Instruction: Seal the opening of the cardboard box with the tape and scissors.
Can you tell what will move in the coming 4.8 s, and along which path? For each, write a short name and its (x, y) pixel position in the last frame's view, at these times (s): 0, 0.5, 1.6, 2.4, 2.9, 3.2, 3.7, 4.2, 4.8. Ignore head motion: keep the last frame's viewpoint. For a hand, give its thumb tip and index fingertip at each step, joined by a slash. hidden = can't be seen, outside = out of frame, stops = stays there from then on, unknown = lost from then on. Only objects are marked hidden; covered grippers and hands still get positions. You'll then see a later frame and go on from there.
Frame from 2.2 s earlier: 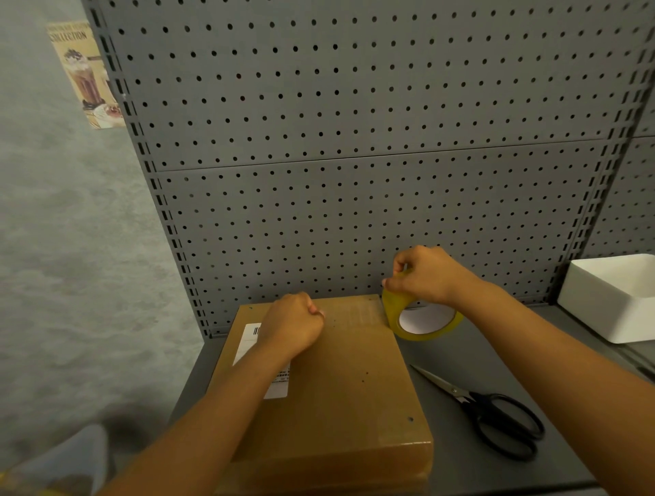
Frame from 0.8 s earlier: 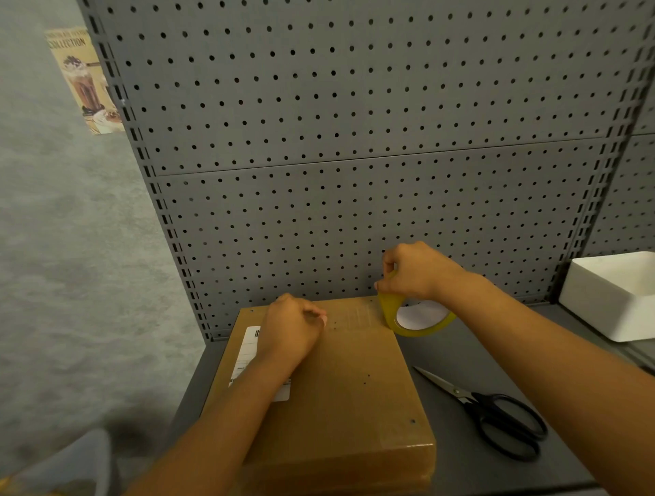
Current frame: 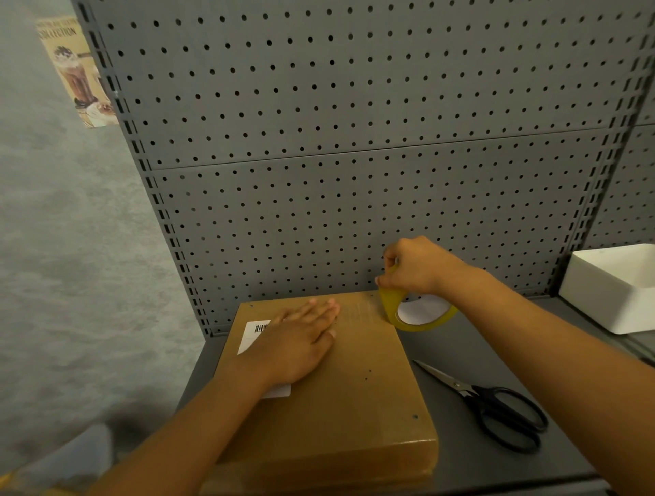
brown cardboard box with shipping label: (325, 387) (325, 387) (325, 387) (325, 387) (325, 387) (321, 388) (324, 400) (333, 412) (340, 412)
yellow roll of packing tape: (418, 301) (420, 303) (415, 293) (421, 300) (420, 301) (415, 296) (383, 285) (355, 280) (344, 282)
left hand: (334, 327)/(341, 300) (343, 331)/(349, 305) (356, 334)/(362, 304) (360, 332)/(369, 304) (336, 317)/(340, 292) (318, 305)/(308, 295) (300, 321)/(280, 331) (290, 339)/(262, 347) (332, 280)/(337, 273)
right hand: (378, 280)/(397, 277) (379, 281)/(396, 280) (384, 254)/(409, 264) (393, 260)/(414, 271) (395, 255)/(421, 278) (395, 266)/(432, 256) (369, 273)/(400, 248) (344, 269)/(365, 244) (333, 273)/(356, 244)

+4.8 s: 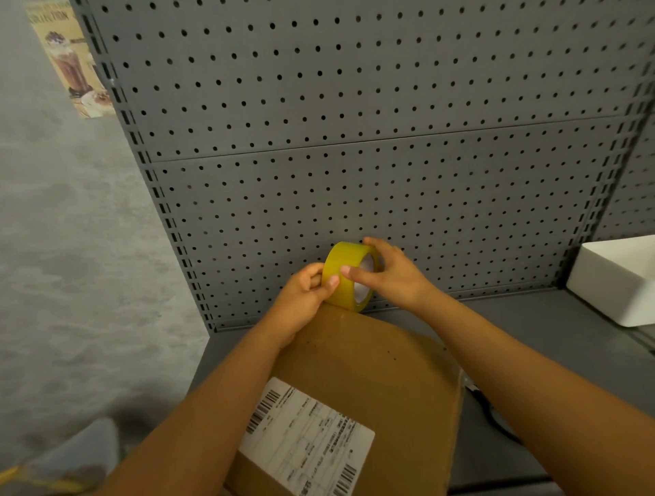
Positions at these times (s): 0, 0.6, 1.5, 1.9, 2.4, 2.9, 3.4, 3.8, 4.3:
yellow roll of packing tape: (350, 276) (349, 277) (350, 276) (345, 275) (346, 273) (346, 275) (348, 276) (349, 274) (375, 250)
black-handled scissors: (483, 403) (483, 403) (464, 328) (428, 328) (390, 342) (369, 332) (374, 330) (379, 330) (411, 319)
left hand: (339, 275)/(343, 267) (339, 276)/(343, 268) (335, 278)/(341, 266) (331, 275)/(336, 264) (332, 275)/(335, 265) (332, 275)/(336, 266) (335, 275)/(339, 265) (337, 271)/(343, 263) (361, 257)/(369, 245)
right hand: (340, 267)/(362, 237) (470, 335)/(469, 342) (451, 319)/(458, 310) (411, 343)/(426, 317) (377, 353)/(394, 329) (358, 344)/(375, 321) (365, 344)/(379, 321) (367, 344)/(382, 321) (390, 331)/(410, 314)

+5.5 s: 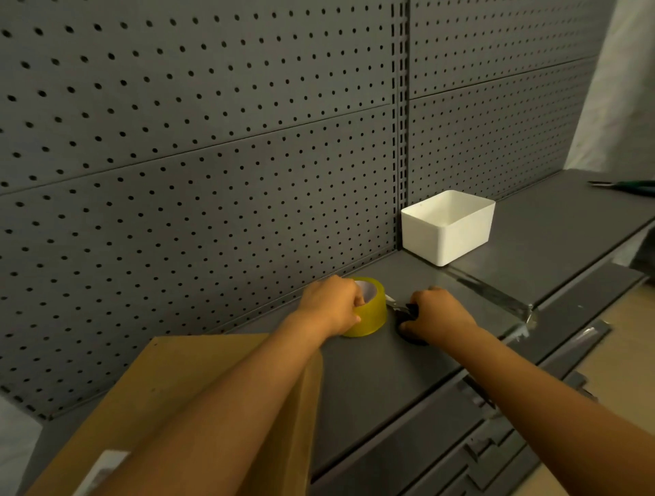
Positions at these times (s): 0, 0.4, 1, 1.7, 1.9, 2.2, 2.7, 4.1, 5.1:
brown cardboard box with shipping label: (194, 424) (194, 424) (193, 451) (209, 418) (196, 424) (190, 425) (189, 431) stops
black-handled scissors: (406, 313) (409, 328) stops
left hand: (355, 313)/(360, 305) (342, 307)/(346, 296) (151, 359)/(140, 367) (197, 319)/(195, 313) (194, 325)/(185, 308) (198, 332)/(193, 307) (211, 347)/(216, 316) (209, 360)/(214, 330) (212, 364)/(205, 319)
right hand: (402, 323)/(415, 310) (395, 304)/(399, 283) (249, 345)/(270, 355) (243, 343)/(265, 330) (241, 344)/(263, 329) (235, 346)/(261, 330) (207, 349)/(215, 316) (221, 362)/(214, 328) (207, 353)/(198, 323)

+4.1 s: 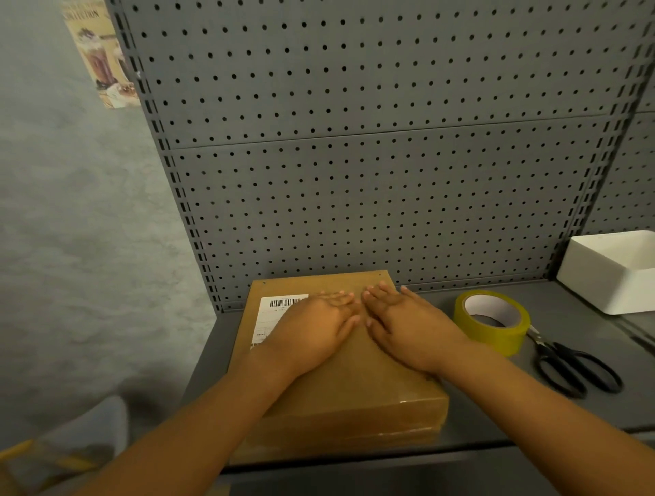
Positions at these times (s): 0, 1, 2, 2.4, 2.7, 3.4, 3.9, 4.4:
brown cardboard box with shipping label: (336, 363) (336, 363) (336, 363) (336, 363) (336, 363) (332, 339) stops
yellow roll of packing tape: (491, 321) (491, 321) (491, 321) (491, 321) (491, 321) (491, 321) (488, 321) (457, 305)
left hand: (358, 312)/(363, 289) (359, 316)/(357, 278) (358, 315)/(363, 287) (352, 315)/(361, 290) (295, 298)/(281, 263) (287, 287)/(267, 283) (370, 284)/(372, 270) (409, 272)/(413, 265)
right hand: (367, 317)/(362, 288) (354, 306)/(349, 280) (367, 308)/(359, 285) (369, 315)/(362, 287) (375, 309)/(399, 275) (378, 293)/(393, 275) (485, 350)/(477, 314) (457, 312)/(452, 293)

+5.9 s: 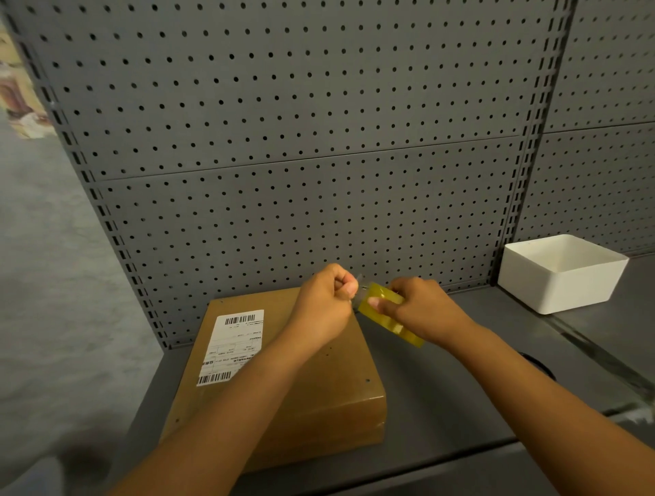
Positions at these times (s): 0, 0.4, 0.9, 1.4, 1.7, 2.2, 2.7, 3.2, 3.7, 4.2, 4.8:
yellow roll of packing tape: (391, 314) (385, 322) (405, 327) (412, 336) (405, 337) (408, 349) (408, 353) (406, 356) (408, 355) (407, 355) (404, 352)
left hand: (342, 286)/(355, 289) (330, 277)/(339, 278) (344, 289)/(355, 290) (327, 288)/(325, 294) (306, 301)/(305, 306) (305, 324)/(298, 333) (307, 338)/(300, 345) (304, 340)/(301, 333) (310, 353)/(313, 333) (321, 366)/(335, 332) (330, 375)/(348, 339)
right hand: (369, 296)/(391, 309) (382, 315)/(390, 323) (376, 303)/(396, 308) (391, 305)/(410, 319) (376, 304)/(394, 310) (370, 317)/(392, 317) (371, 324)/(389, 322) (371, 328)/(388, 326) (371, 328)/(388, 327) (372, 328)/(388, 326) (370, 323)/(385, 320)

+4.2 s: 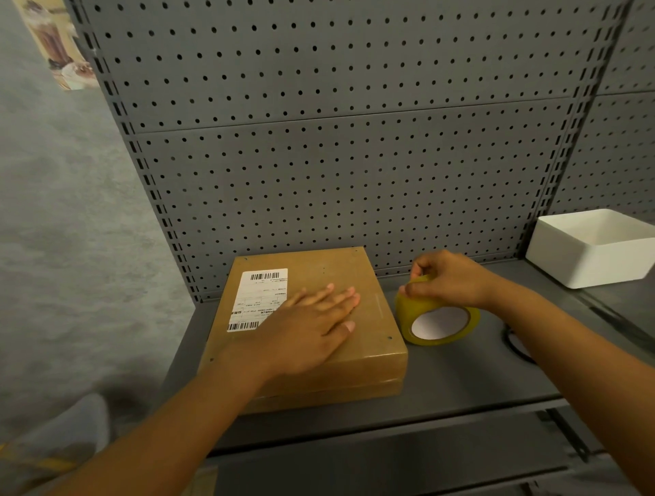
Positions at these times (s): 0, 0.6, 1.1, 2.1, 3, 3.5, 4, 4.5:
brown cardboard box with shipping label: (304, 326) (304, 326) (304, 326) (304, 326) (318, 336) (308, 344) (305, 335) (305, 335)
yellow roll of packing tape: (437, 312) (437, 309) (430, 305) (422, 297) (411, 285) (392, 270) (388, 267) (392, 255)
left hand: (351, 320)/(363, 290) (360, 328)/(377, 297) (361, 330)/(379, 296) (344, 307)/(354, 273) (268, 276)/(255, 271) (271, 276)/(248, 272) (378, 268)/(386, 258) (381, 265)/(381, 262)
right hand: (400, 288)/(416, 288) (398, 284)/(413, 282) (391, 273)/(405, 275) (383, 264)/(399, 270) (392, 251)/(398, 260) (367, 246)/(371, 252) (365, 246)/(369, 249) (398, 246)/(418, 280)

